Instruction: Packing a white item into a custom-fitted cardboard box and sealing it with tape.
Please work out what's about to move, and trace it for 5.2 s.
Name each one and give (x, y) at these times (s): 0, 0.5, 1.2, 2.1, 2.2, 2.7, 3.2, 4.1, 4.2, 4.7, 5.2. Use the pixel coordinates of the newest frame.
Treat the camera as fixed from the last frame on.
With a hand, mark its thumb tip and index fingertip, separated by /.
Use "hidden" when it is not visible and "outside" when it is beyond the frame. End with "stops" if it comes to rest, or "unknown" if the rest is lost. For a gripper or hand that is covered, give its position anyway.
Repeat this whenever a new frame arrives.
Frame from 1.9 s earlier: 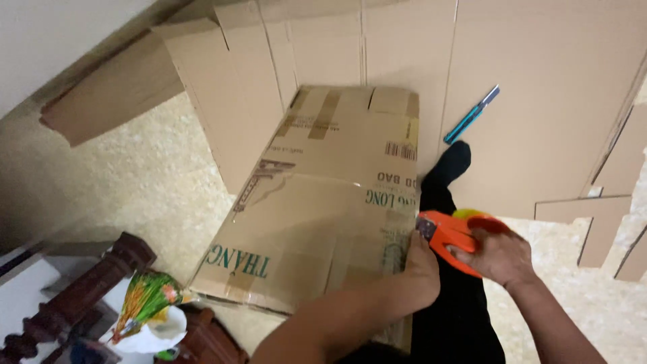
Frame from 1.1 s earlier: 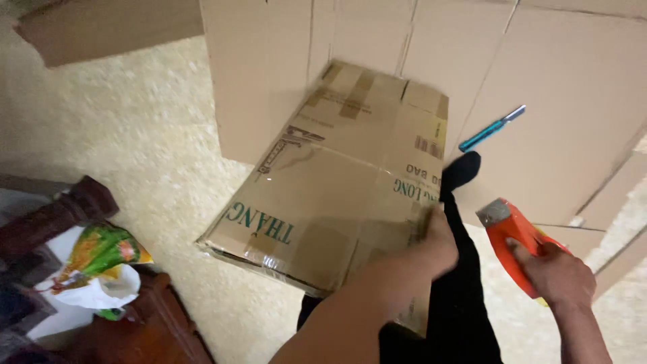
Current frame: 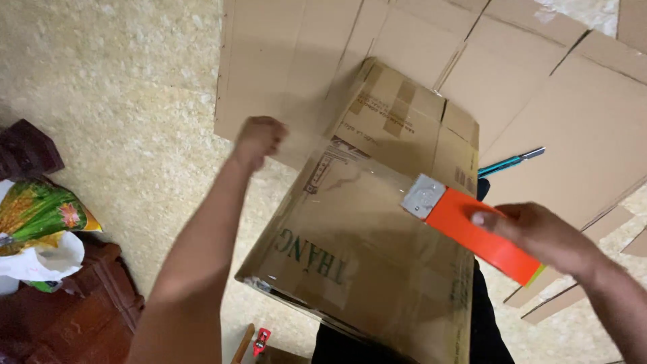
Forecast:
printed cardboard box: (374, 217) (383, 202) (372, 204) (382, 204) (375, 211) (395, 216) (441, 221) (340, 219) (327, 212) (258, 198) (264, 231)
orange tape dispenser with yellow roll: (477, 231) (468, 214) (461, 216) (488, 280) (483, 285) (484, 257) (497, 238) (514, 154) (518, 154) (397, 192) (374, 233)
left hand: (285, 129)/(286, 129) (317, 176)/(326, 185) (333, 161)/(295, 148) (348, 344)/(366, 288) (337, 345)/(362, 306) (351, 298)/(357, 249) (347, 250)/(396, 239) (275, 220)/(197, 163) (272, 226)/(195, 175) (239, 184)/(137, 172) (197, 164)/(128, 176)
right hand: (474, 217)/(484, 226) (460, 192)/(467, 212) (445, 194)/(453, 212) (493, 259)/(483, 266) (491, 258)/(479, 262) (496, 231)/(478, 231) (527, 214)/(505, 217) (583, 88)/(527, 98) (583, 83)/(534, 92) (423, 170)/(404, 159) (389, 218)/(376, 224)

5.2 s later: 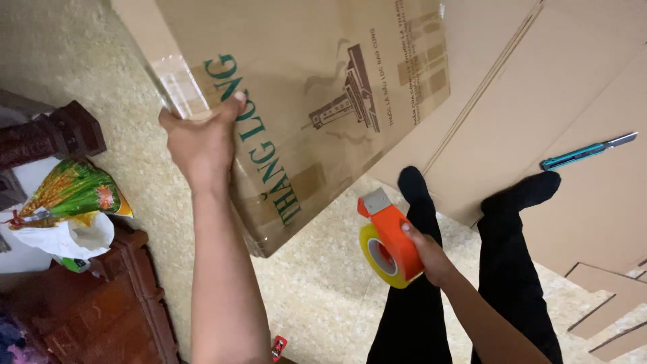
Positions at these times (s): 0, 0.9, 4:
printed cardboard box: (303, 101) (304, 83) (419, 80)
orange tape dispenser with yellow roll: (389, 241) (396, 210) (554, 177)
teal utility knife: (586, 152) (586, 152) (501, 109)
left hand: (242, 99)/(177, 104) (258, 92)/(185, 106) unknown
right hand: (408, 226)/(393, 233) (379, 177)/(372, 188) (428, 152)/(502, 117)

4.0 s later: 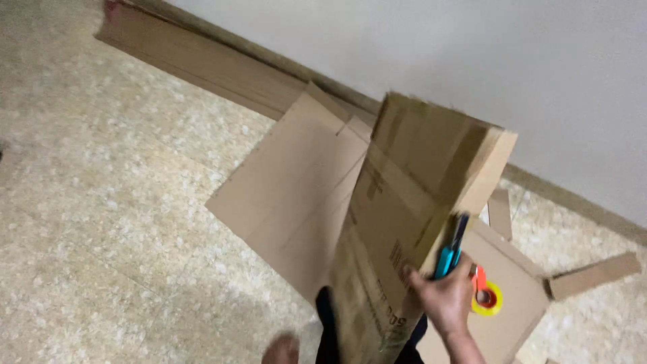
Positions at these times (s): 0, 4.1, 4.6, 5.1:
printed cardboard box: (409, 222) (374, 224) (626, 311) (489, 314)
teal utility knife: (451, 251) (471, 307) stops
right hand: (413, 268)/(454, 255) outside unknown

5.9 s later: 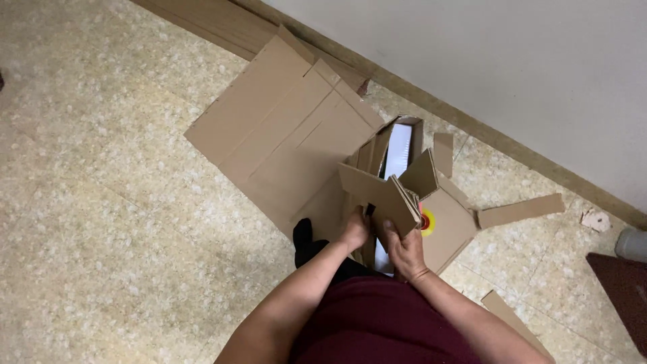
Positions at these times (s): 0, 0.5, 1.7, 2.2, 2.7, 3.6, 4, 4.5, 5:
printed cardboard box: (387, 172) (383, 205) (383, 205) (383, 205) (370, 196) (390, 197) (389, 197) (384, 198) (383, 191)
long folded cardboard strip: (392, 200) (388, 209) (358, 231) hidden hidden hidden hidden hidden hidden
rectangular cardboard strip: hidden (339, 168) (305, 192) (345, 181) (438, 199) (411, 222) (406, 200) (397, 208) hidden
left hand: (367, 215)/(366, 209) (329, 172)/(333, 173) (314, 216)/(306, 205) (351, 208)/(348, 200) (371, 154)/(369, 127) (364, 210)/(370, 182) (375, 193)/(370, 163) (369, 194)/(357, 172) (377, 216)/(391, 199)
right hand: (389, 221)/(387, 209) (384, 228)/(381, 217) (348, 257)/(376, 205) (384, 231)/(395, 193) (484, 232)/(485, 224) (417, 248)/(425, 247) (405, 203)/(420, 181) (393, 211)/(403, 197) (392, 223)/(398, 225)

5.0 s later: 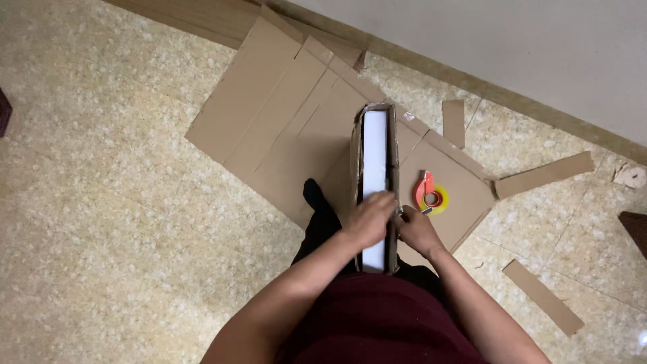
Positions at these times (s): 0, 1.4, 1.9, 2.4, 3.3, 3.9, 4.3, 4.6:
printed cardboard box: (375, 187) hidden hidden (338, 201) (366, 195) (366, 185) stops
short cardboard piece: (453, 123) (453, 123) (445, 136) (460, 165) (389, 185) (388, 175) (384, 153) hidden
right hand: (393, 217)/(400, 218) (455, 172)/(472, 169) (452, 150)/(472, 150) (468, 184)/(473, 186) (387, 187)/(396, 190) (383, 192)/(385, 170) (385, 171)/(384, 160) (381, 174)/(392, 147)

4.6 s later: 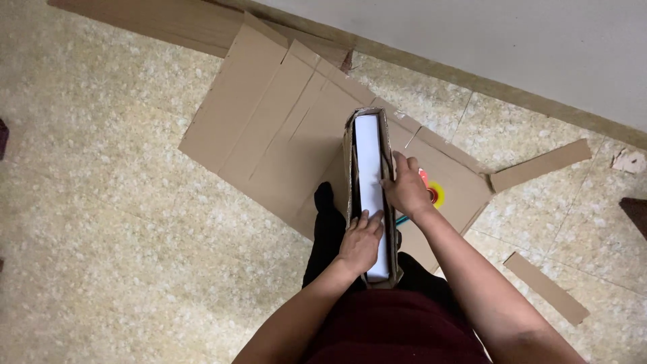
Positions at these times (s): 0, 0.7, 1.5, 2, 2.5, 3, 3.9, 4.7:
printed cardboard box: (369, 197) (368, 200) (361, 217) (362, 213) (364, 209) (365, 205) (366, 180) (373, 185)
teal utility knife: (402, 218) (402, 218) (402, 218) (402, 218) (435, 233) (494, 363) (420, 301) (419, 295)
left hand: (371, 244)/(380, 225) (377, 241)/(383, 222) (363, 220)/(362, 192) unknown
right hand: (384, 182)/(394, 151) (373, 170)/(392, 169) (394, 232)/(387, 232) (402, 256)/(401, 255) (415, 245)/(415, 242) outside/(490, 355) (430, 328)/(433, 295) (424, 323)/(430, 293)

